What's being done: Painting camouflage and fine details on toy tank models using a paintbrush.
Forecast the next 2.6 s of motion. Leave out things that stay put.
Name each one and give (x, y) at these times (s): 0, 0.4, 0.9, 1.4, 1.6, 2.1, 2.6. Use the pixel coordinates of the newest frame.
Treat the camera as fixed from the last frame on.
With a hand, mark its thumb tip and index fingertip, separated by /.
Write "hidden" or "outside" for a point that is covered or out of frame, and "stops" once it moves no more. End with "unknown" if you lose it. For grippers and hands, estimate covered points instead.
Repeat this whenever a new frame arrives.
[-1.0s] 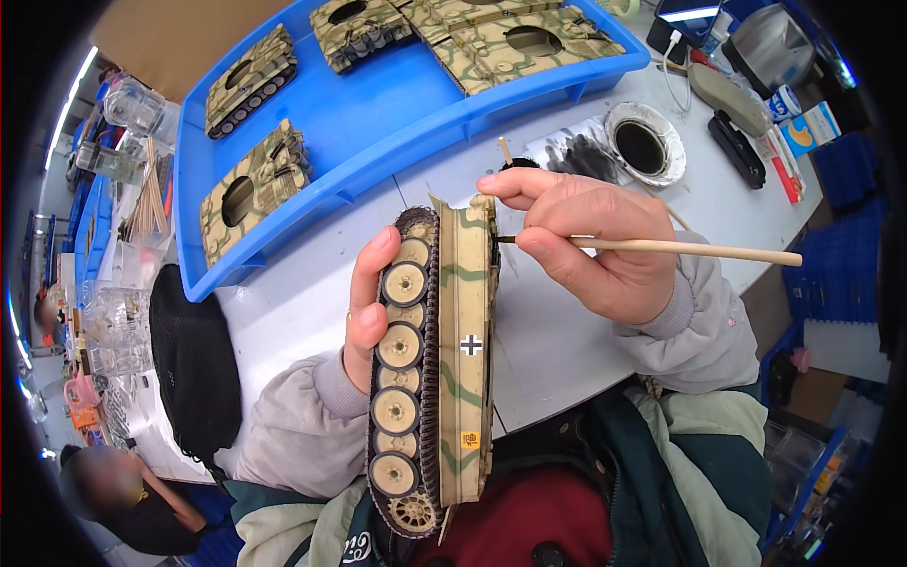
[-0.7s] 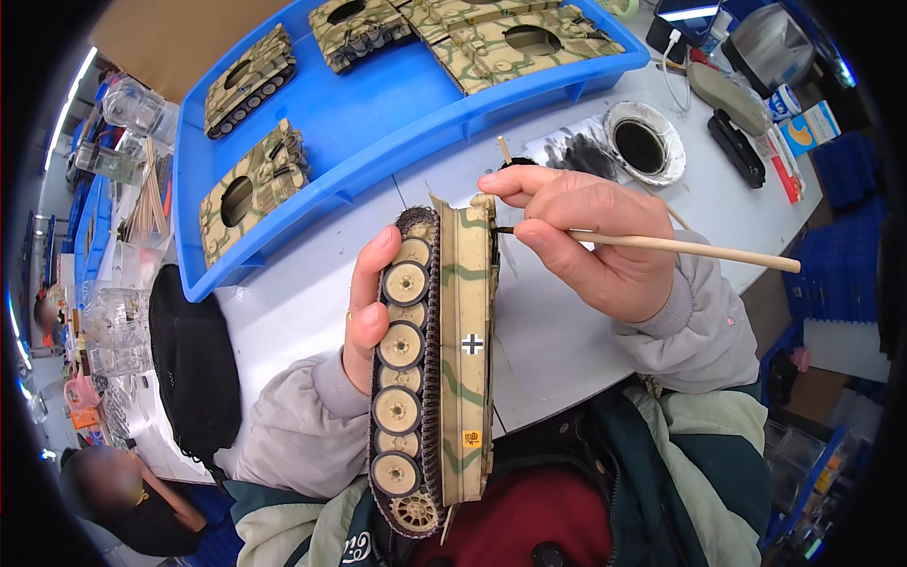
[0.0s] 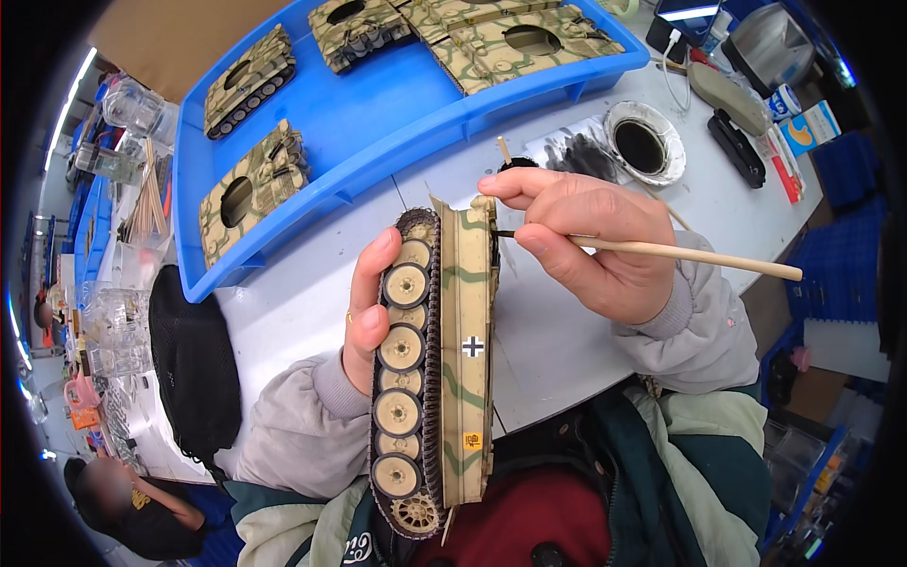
camouflage toy tank hull: (437, 367) (437, 366) (437, 366) (437, 366) (438, 366) (424, 360) (375, 335)
thin wooden paintbrush: (652, 248) (652, 248) (651, 250) (653, 249) (653, 249) (652, 175) (640, 137)
left hand: (354, 319)/(381, 217) (356, 315)/(391, 218) (355, 316)/(388, 217) (354, 318)/(388, 219) (359, 318)/(389, 220) (327, 301)/(368, 209) (301, 236)/(364, 180)
right hand: (534, 231)/(529, 233) (535, 230)/(531, 232) (535, 230)/(531, 232) (536, 226)/(532, 234) (536, 226)/(532, 234) (572, 183)/(571, 192) (568, 140)/(567, 149)

